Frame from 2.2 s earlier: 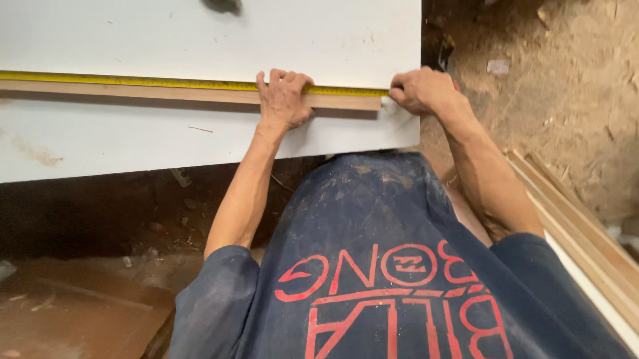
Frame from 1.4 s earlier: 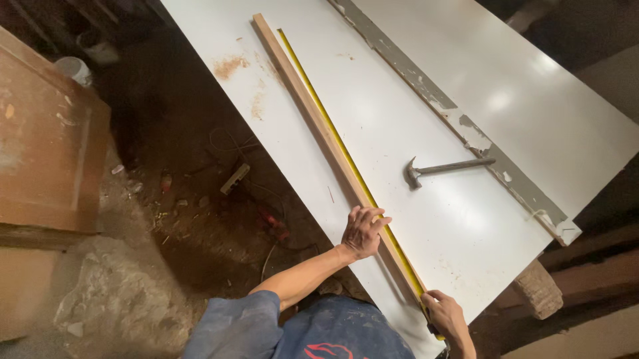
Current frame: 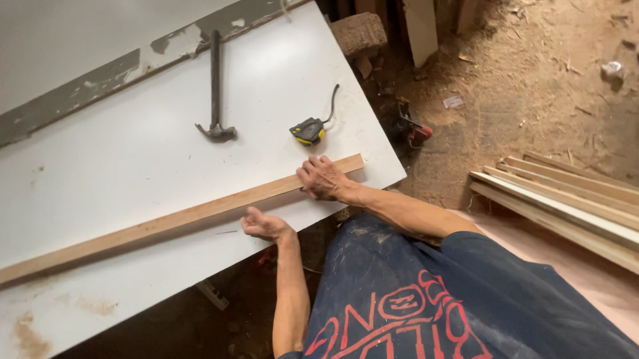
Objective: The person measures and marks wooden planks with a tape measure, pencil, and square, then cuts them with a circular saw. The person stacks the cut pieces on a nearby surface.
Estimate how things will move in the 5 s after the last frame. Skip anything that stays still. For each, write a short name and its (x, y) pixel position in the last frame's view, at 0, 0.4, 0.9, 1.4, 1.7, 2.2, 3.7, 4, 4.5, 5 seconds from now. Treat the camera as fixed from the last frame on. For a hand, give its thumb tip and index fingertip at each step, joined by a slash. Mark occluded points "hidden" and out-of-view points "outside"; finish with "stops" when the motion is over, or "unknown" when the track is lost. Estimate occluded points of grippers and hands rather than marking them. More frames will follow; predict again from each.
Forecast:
long light wooden strip: (175, 220) (293, 181) (544, 85) outside outside outside hidden hidden hidden hidden
yellow and black tape measure: (309, 132) (309, 132) (309, 132) (309, 132) (309, 132) (309, 132) (327, 174) (321, 162) (322, 153) (324, 165)
claw hammer: (216, 92) (216, 92) (216, 92) (216, 92) (216, 92) (216, 92) (216, 92) (213, 79) (196, 101) (250, 154)
left hand: (243, 209)/(242, 217) (232, 168)/(240, 175) (567, 56)/(555, 45) (624, 189)/(595, 197) (453, 180)/(441, 190) (409, 201)/(403, 204) (254, 135)/(235, 130) (229, 124)/(223, 117) (234, 147)/(220, 138) (267, 193)/(257, 185)
right hand: (303, 187)/(305, 174) (362, 188)/(370, 171) (536, 211)/(564, 217) outside outside (638, 228)/(618, 226) (325, 187)/(324, 170) (319, 163)/(323, 166) (317, 145)/(317, 156) (317, 157)/(313, 162)

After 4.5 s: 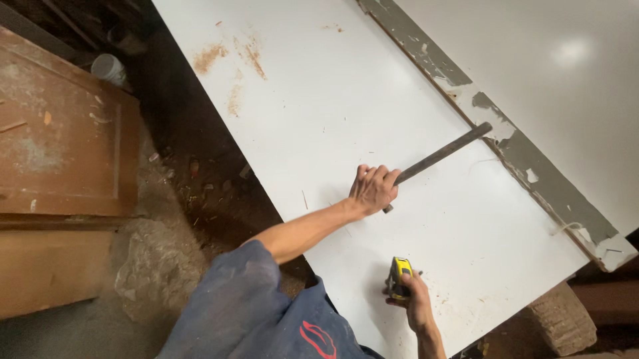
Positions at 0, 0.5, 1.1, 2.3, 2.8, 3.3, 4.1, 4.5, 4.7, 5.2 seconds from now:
yellow and black tape measure: (400, 276) (387, 283) (362, 289) (253, 230) (194, 230) (178, 220) (86, 155) (130, 95) (136, 68) (192, 30)
claw hammer: (429, 162) (386, 206) (362, 208) stops
left hand: (390, 187)/(396, 173) (349, 222)/(356, 211) (355, 258)/(360, 243) (263, 235)/(265, 230) (210, 228)/(216, 234) (194, 213)/(197, 219) (102, 144)/(108, 150) (142, 85)/(147, 94) (152, 58)/(154, 69) (210, 34)/(215, 29)
right hand: (407, 273)/(396, 270) (394, 277)/(388, 270) (369, 280)/(372, 272) (304, 251)/(314, 252) (221, 210)/(233, 203) (231, 142)/(235, 150) (98, 118)/(105, 123) (141, 61)/(149, 66) (150, 44)/(159, 48) (169, 102)/(172, 103)

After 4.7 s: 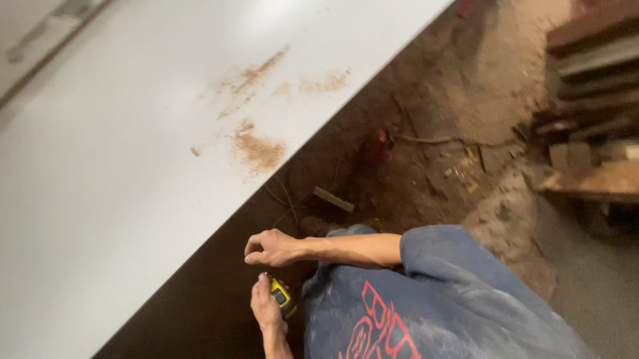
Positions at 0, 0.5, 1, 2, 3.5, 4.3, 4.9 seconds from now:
yellow and black tape measure: (281, 297) (220, 198) (194, 191) hidden hidden hidden hidden
black pencil: hidden hidden hidden hidden (408, 13) outside outside
left hand: (262, 276)/(273, 280) (222, 174)/(210, 178) (288, 184)/(274, 179) (499, 68)/(494, 74) outside outside outside
right hand: (250, 259)/(251, 254) (326, 230)/(325, 230) (366, 256)/(363, 258) (542, 122)/(537, 123) (412, 24)/(411, 22) (446, 15)/(449, 13) outside

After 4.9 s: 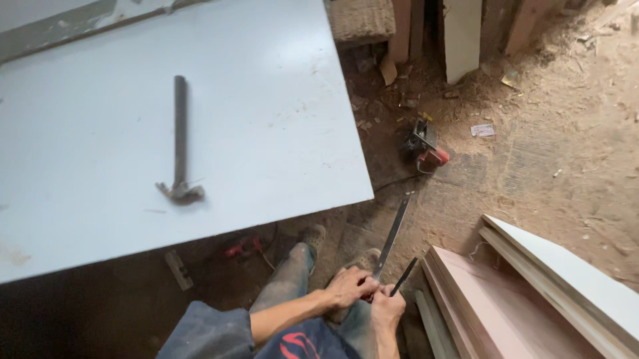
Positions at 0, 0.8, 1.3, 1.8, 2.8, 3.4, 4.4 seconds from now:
claw hammer: (181, 143) (181, 143) (180, 128) (176, 112) (150, 116) hidden hidden
try square with red handle: (389, 242) (237, 168) (383, 64) (309, 140) (236, 118) (328, 170) (362, 156)
black pencil: (403, 277) (332, 179) (459, 65) (381, 99) (336, 111) (363, 41) (349, 34)
left hand: (374, 286)/(370, 284) (263, 218)/(275, 218) (201, 178)/(183, 198) (210, 161)/(198, 175) (282, 159)/(276, 149) (322, 218)/(289, 238) (375, 204)/(346, 222)
right hand: (377, 285)/(381, 298) (307, 207)/(324, 211) (430, 100)/(440, 97) (377, 129)/(398, 118) (341, 144)/(347, 145) (344, 92)/(356, 88) (349, 84)/(351, 80)

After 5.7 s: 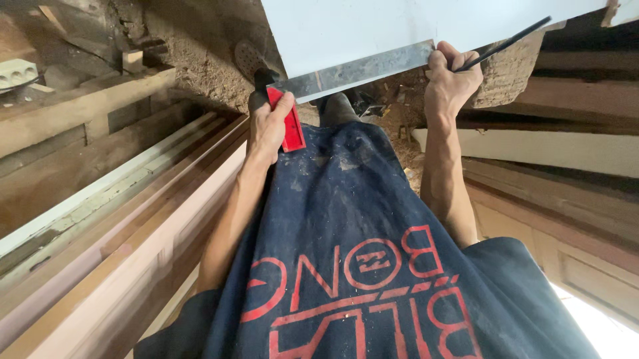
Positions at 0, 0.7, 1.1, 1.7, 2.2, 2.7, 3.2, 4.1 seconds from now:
black pencil: (501, 45) (504, 38) (505, 31) (508, 30) (505, 30) (505, 29) (529, 41) (473, 66)
left hand: (289, 93)/(290, 101) (296, 100)/(291, 99) (284, 95)/(292, 98) (284, 93)/(292, 101) (287, 85)/(292, 96) (288, 83)/(292, 83) (289, 82)/(296, 81) (285, 84)/(288, 88)
right hand: (438, 54)/(454, 63) (442, 51)/(456, 60) (442, 47)/(453, 49) (440, 47)/(455, 54) (440, 46)/(454, 59) (440, 49)/(453, 56) (508, 47)/(481, 59) (449, 45)/(451, 39)

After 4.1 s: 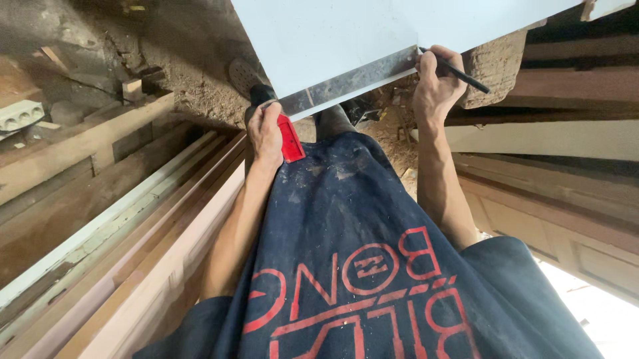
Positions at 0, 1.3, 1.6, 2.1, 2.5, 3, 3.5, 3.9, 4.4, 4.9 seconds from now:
try square with red handle: (334, 89) (338, 86) (336, 87) (331, 86) (335, 81) (280, 6) outside outside hidden hidden
black pencil: (455, 72) (465, 66) (455, 69) (445, 70) (453, 66) outside outside outside outside hidden
left hand: (276, 104)/(279, 107) (282, 101)/(286, 98) (277, 103)/(281, 103) (272, 100)/(275, 100) (272, 99)/(274, 99) (210, 44)/(217, 45) outside outside outside unknown
right hand: (430, 54)/(432, 48) (439, 52)/(441, 45) (430, 53)/(432, 47) (426, 49)/(428, 49) (429, 47)/(430, 50) outside/(373, 3) outside outside outside unknown

